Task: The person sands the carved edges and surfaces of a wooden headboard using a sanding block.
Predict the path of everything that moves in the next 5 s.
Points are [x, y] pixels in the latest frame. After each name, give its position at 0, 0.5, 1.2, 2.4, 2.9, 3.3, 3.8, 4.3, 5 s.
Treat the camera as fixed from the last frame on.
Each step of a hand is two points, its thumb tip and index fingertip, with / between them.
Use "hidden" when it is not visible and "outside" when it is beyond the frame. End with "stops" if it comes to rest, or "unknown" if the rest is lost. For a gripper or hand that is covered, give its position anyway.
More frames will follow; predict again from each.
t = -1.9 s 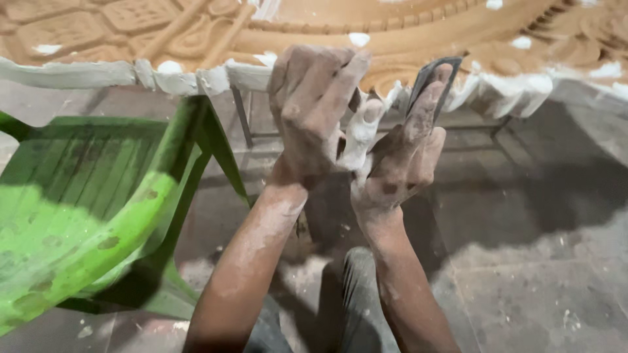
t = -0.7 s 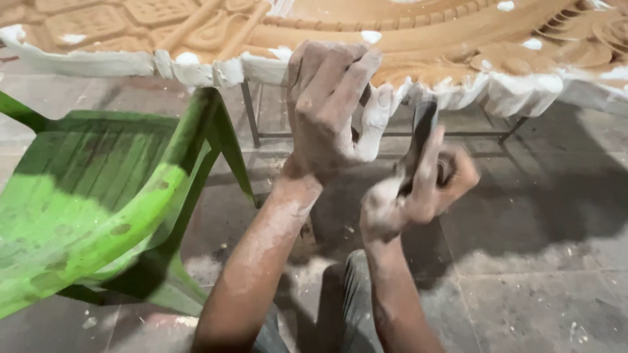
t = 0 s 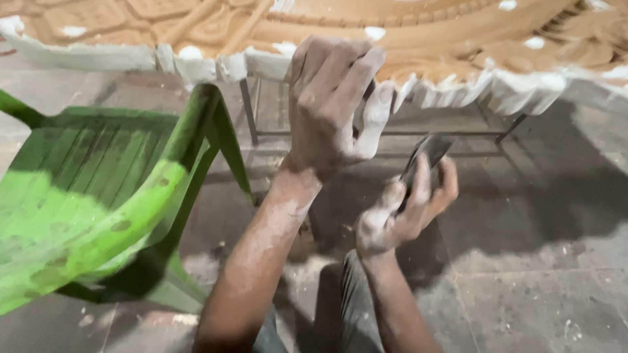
folded dark gray sandpaper: [420, 165] [406, 143] [429, 147] [442, 161] [447, 95] [452, 118] [407, 127] [421, 162] [409, 114]
left hand: [383, 86]/[377, 54] [377, 93]/[377, 55] [408, 121]/[392, 69] [383, 128]/[386, 66] [383, 122]/[390, 62] [385, 116]/[387, 66] [382, 114]/[383, 73] [379, 120]/[384, 72] [332, 91]/[319, 45]
right hand: [400, 180]/[425, 155] [383, 141]/[441, 127] [410, 147]/[432, 136] [426, 138]/[433, 140] [432, 119]/[452, 102] [440, 136]/[473, 119] [408, 149]/[431, 130] [412, 156]/[436, 140] [384, 151]/[403, 117]

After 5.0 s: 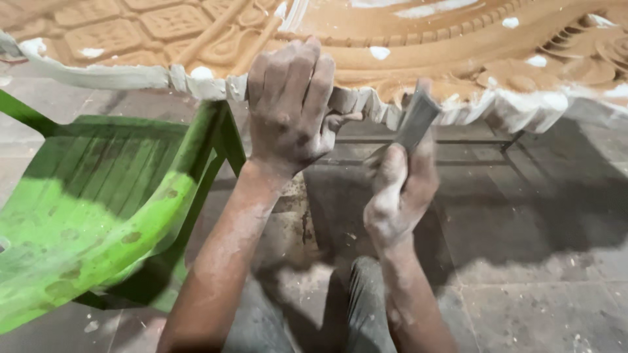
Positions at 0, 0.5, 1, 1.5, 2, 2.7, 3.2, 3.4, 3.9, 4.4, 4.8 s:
folded dark gray sandpaper: [415, 123] [398, 149] [398, 143] [414, 120] [375, 166] [371, 157] [360, 251] [356, 226] [328, 182] [392, 108] [391, 104]
left hand: [339, 99]/[327, 54] [333, 95]/[324, 55] [350, 92]/[323, 46] [349, 94]/[321, 50] [357, 98]/[326, 49] [356, 97]/[331, 51] [362, 285]/[380, 210] [340, 258]/[346, 182] [326, 176]/[315, 140] [400, 130]/[387, 123] [391, 133]/[395, 114]
right hand: [390, 159]/[409, 125] [381, 164]/[413, 120] [392, 140]/[418, 97] [396, 162]/[416, 124] [392, 184]/[412, 146] [377, 184]/[379, 150] [364, 267]/[350, 243] [379, 237]/[349, 222] [460, 170]/[443, 145] [401, 44]/outside [390, 48]/[395, 15]

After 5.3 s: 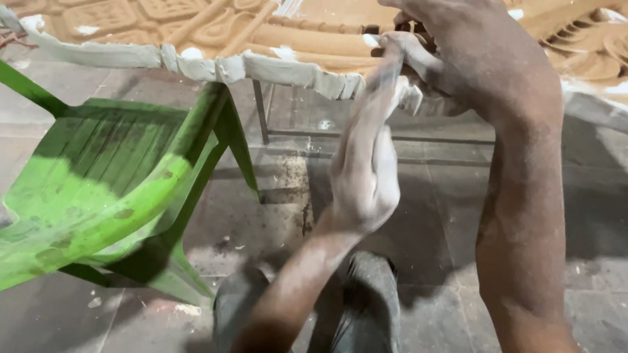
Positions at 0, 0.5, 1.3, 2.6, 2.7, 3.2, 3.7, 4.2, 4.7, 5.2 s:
folded dark gray sandpaper: [389, 78] [400, 45] [396, 177] [330, 133] [328, 125] [359, 114] [374, 93] [381, 83] [341, 155] [372, 77]
left hand: [379, 123]/[385, 84] [388, 106]/[404, 64] [389, 191]/[411, 170] [348, 153]/[298, 104] [345, 152]/[321, 98] [375, 118]/[380, 93] [373, 103]/[385, 80] [378, 107]/[375, 94] [368, 165]/[337, 140] [374, 114]/[373, 98]
right hand: [397, 42]/[399, 6] [405, 41]/[417, 56] [483, 75]/[464, 69] [488, 82]/[469, 75] [487, 83]/[469, 77] [480, 85]/[463, 79] [479, 95]/[461, 89] [492, 86]/[469, 84] [489, 87]/[468, 86] [498, 83]/[471, 87]

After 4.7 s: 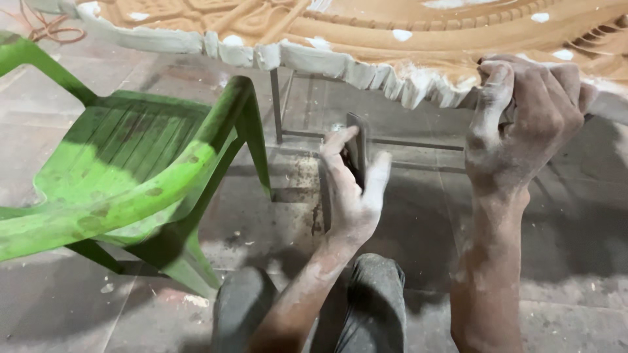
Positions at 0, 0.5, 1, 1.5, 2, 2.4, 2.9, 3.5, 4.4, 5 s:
folded dark gray sandpaper: [357, 147] [391, 73] [409, 64] [401, 94] [395, 88] [400, 152] [383, 133] [420, 61] [370, 132] [364, 109]
left hand: [382, 158]/[354, 133] [391, 108]/[391, 94] [404, 113]/[419, 86] [416, 120]/[436, 84] [407, 130]/[439, 91] [399, 180]/[429, 153] [378, 166]/[396, 127] [425, 135]/[449, 107] [329, 82]/[350, 33] [331, 80]/[344, 36]
right hand: [503, 87]/[483, 85] [511, 82]/[485, 87] [510, 80]/[493, 83] [505, 88]/[491, 88] [504, 84]/[498, 87] [505, 83]/[497, 88] [504, 85]/[491, 88] [503, 90]/[490, 93] [357, 147]/[375, 106] [351, 122]/[369, 93]

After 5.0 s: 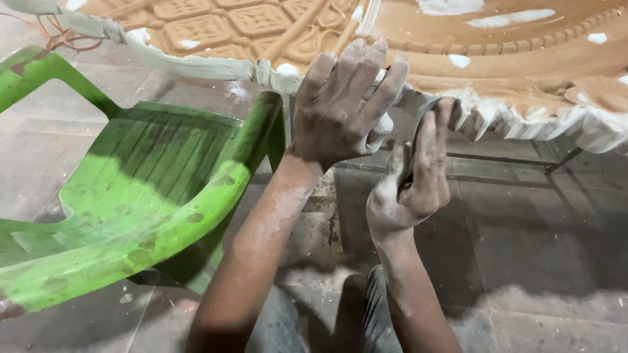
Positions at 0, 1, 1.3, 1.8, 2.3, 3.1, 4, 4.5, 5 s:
folded dark gray sandpaper: [422, 132] [445, 95] [421, 162] [417, 110] [365, 185] [392, 167] [382, 129] [407, 85] [378, 145]
left hand: [382, 100]/[400, 56] [380, 103]/[399, 57] [378, 98]/[396, 56] [351, 104]/[389, 74] [345, 104]/[383, 69] [346, 112]/[377, 71] [339, 69]/[345, 26] [334, 63]/[336, 30] [335, 63]/[329, 41]
right hand: [404, 145]/[430, 117] [417, 139]/[447, 100] [401, 174]/[419, 132] [409, 135]/[420, 103] [392, 178]/[389, 149] [371, 199]/[375, 170] [376, 129]/[396, 96] [365, 138]/[398, 100] [368, 157]/[393, 123]

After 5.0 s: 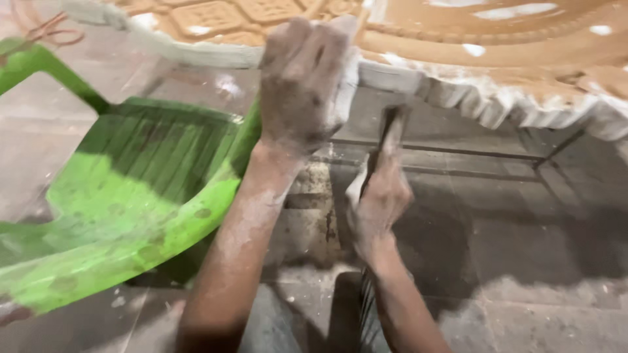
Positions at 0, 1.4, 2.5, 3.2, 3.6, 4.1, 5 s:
folded dark gray sandpaper: [389, 132] [413, 98] [415, 118] [416, 81] [411, 62] [420, 65] [397, 55]
left hand: [352, 46]/[348, 23] [345, 50]/[347, 8] [350, 55]/[350, 24] [344, 56]/[351, 24] [355, 81]/[344, 21] [347, 93]/[342, 21] [343, 101]/[338, 26]
right hand: [376, 145]/[405, 110] [391, 124]/[419, 97] [398, 140]/[406, 99] [389, 125]/[406, 85] [385, 116]/[395, 78] [373, 117]/[386, 73] [390, 110]/[379, 70]

